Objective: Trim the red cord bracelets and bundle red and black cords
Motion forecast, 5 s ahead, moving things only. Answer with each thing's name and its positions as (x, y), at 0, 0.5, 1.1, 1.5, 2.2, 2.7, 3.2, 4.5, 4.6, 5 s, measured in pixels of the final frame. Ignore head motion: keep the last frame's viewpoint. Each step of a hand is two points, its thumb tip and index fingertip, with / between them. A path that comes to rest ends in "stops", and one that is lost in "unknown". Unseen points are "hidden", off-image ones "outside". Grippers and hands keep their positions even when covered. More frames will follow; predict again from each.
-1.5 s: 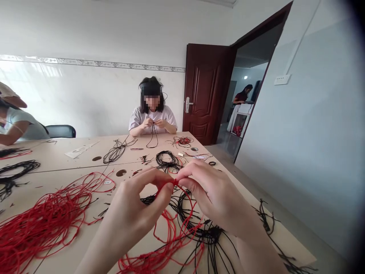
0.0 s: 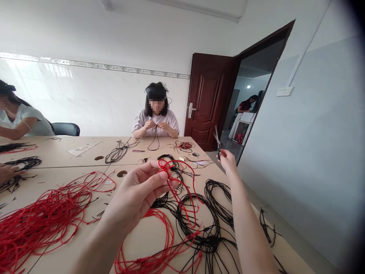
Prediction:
black-handled scissors: (219, 145) (189, 139) (197, 147) (201, 155) (192, 152) (184, 157) (212, 201) (196, 199) stops
red cord bracelet: (174, 180) (172, 180) (159, 172) (164, 174) (184, 190) (182, 188) (165, 178) (162, 174) stops
left hand: (171, 172)/(166, 170) (168, 172)/(165, 172) (152, 161)/(151, 160) (162, 163)/(160, 163) (192, 191)/(186, 191) (192, 195)/(182, 184) (168, 171)/(159, 167) (177, 176)/(161, 172) (176, 175)/(162, 170) (169, 172)/(160, 168)
right hand: (215, 151)/(216, 150) (192, 146)/(187, 146) (200, 154)/(191, 147) (190, 169)/(191, 160) (178, 166)/(184, 158) (172, 170)/(178, 158) (204, 227)/(198, 193) (186, 228)/(192, 207) (188, 235)/(192, 206) (191, 233)/(189, 207)

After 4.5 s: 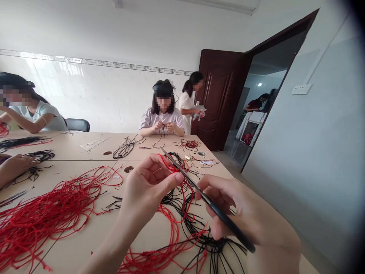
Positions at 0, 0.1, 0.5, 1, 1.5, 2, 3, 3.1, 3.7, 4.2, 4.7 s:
black-handled scissors: (205, 198) (205, 197) (204, 198) (204, 202) (199, 203) (198, 206) (197, 208) (198, 209) (194, 206) (195, 209) (199, 210)
red cord bracelet: (172, 170) (172, 171) (173, 171) (170, 172) (165, 172) (166, 176) (168, 186) (169, 186) (166, 183) (169, 193) (171, 192)
left hand: (187, 174)/(171, 168) (186, 172)/(172, 167) (180, 169)/(170, 165) (175, 169)/(168, 164) (173, 168)/(166, 162) (171, 170)/(164, 167) (178, 187)/(168, 176) (179, 189)/(168, 177) (175, 186)/(167, 177) (174, 186)/(163, 180) (176, 185)/(168, 177)
right hand: (195, 226)/(201, 206) (197, 233)/(201, 205) (200, 231)/(198, 205) (203, 242)/(197, 207) (207, 241)/(195, 211) (214, 258)/(192, 212) (200, 265)/(195, 222) (198, 268)/(194, 221) (191, 264)/(196, 231) (196, 271)/(188, 226) (189, 263)/(202, 238)

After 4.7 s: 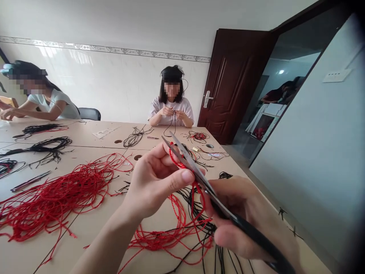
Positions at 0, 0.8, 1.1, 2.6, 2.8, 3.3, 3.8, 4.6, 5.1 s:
black-handled scissors: (216, 199) (207, 193) (206, 192) (208, 195) (208, 194) (209, 197) (209, 194) stops
red cord bracelet: (190, 179) (185, 174) (185, 172) (187, 176) (185, 171) (185, 175) (185, 174) (178, 171) (175, 171)
left hand: (195, 171)/(186, 163) (192, 174)/(187, 163) (192, 171)/(187, 163) (193, 176)/(180, 169) (193, 175)/(180, 170) (194, 175)/(183, 167) (193, 173)/(185, 161) (190, 167)/(180, 159) (185, 163)/(178, 156)
right hand: (209, 249)/(218, 226) (205, 251)/(213, 223) (199, 241)/(217, 223) (205, 260)/(209, 223) (208, 258)/(217, 227) (214, 272)/(207, 226) (231, 272)/(200, 213) (210, 257)/(206, 220) (203, 269)/(215, 224)

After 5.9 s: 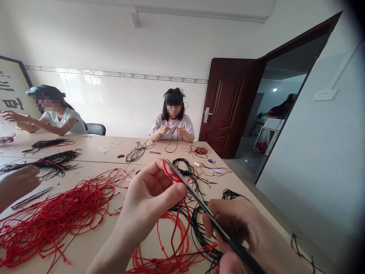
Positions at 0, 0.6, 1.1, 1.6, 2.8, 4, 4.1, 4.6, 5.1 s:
black-handled scissors: (208, 213) (208, 214) (208, 213) (208, 213) (208, 214) (206, 213) (207, 213) hidden (223, 180)
red cord bracelet: (179, 189) (178, 188) (179, 188) (177, 188) (177, 188) (176, 188) (177, 188) (179, 188) (186, 185)
left hand: (187, 183)/(179, 177) (187, 183)/(179, 175) (186, 182)/(179, 175) (185, 182)/(178, 175) (185, 183)/(179, 175) (184, 181)/(176, 176) (184, 181)/(176, 176) (186, 177)/(172, 175) (194, 175)/(181, 176)
right hand: outside/(214, 242) outside/(216, 242) outside/(214, 241) outside/(213, 241) outside/(213, 241) outside/(207, 240) outside/(201, 237) (212, 176)/(216, 173) (219, 180)/(221, 177)

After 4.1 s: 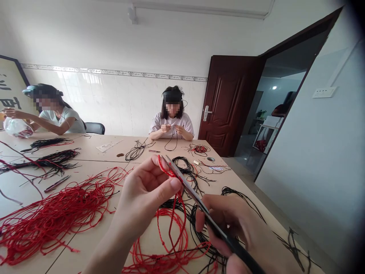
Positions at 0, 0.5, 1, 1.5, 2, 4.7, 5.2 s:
black-handled scissors: (204, 210) hidden (221, 177) (212, 183) stops
red cord bracelet: (173, 185) (176, 185) (183, 182) (184, 184) (193, 191) (206, 222) (205, 202)
left hand: (181, 178)/(172, 173) (183, 174)/(169, 173) (190, 172)/(178, 174) (189, 176)/(181, 177) (205, 190)/(195, 185) (223, 234)/(206, 230) (215, 201)/(206, 198)
right hand: outside/(198, 233) (210, 174)/(214, 171) (218, 178)/(220, 175) (212, 168)/(212, 168) (207, 190)/(201, 186) unknown

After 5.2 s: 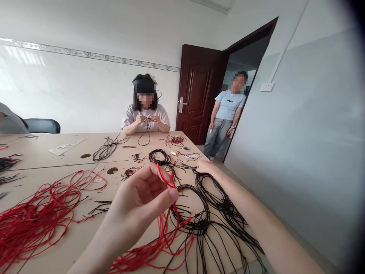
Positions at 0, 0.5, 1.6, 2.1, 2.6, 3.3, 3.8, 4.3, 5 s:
black-handled scissors: (194, 168) (187, 171) (255, 204) (245, 202) (250, 199) (293, 268) (285, 262) (277, 255) (277, 257)
red cord bracelet: (171, 190) (155, 190) (189, 207) (199, 227) (204, 233) (200, 239) (199, 234) (199, 238) (202, 239)
left hand: (180, 187)/(172, 186) (165, 189)/(157, 190) (194, 205)/(186, 215) (193, 206)/(194, 201) (192, 211)/(205, 220) (203, 218)/(212, 218) (202, 222)/(212, 215) (204, 226)/(215, 222) (204, 230)/(216, 227)

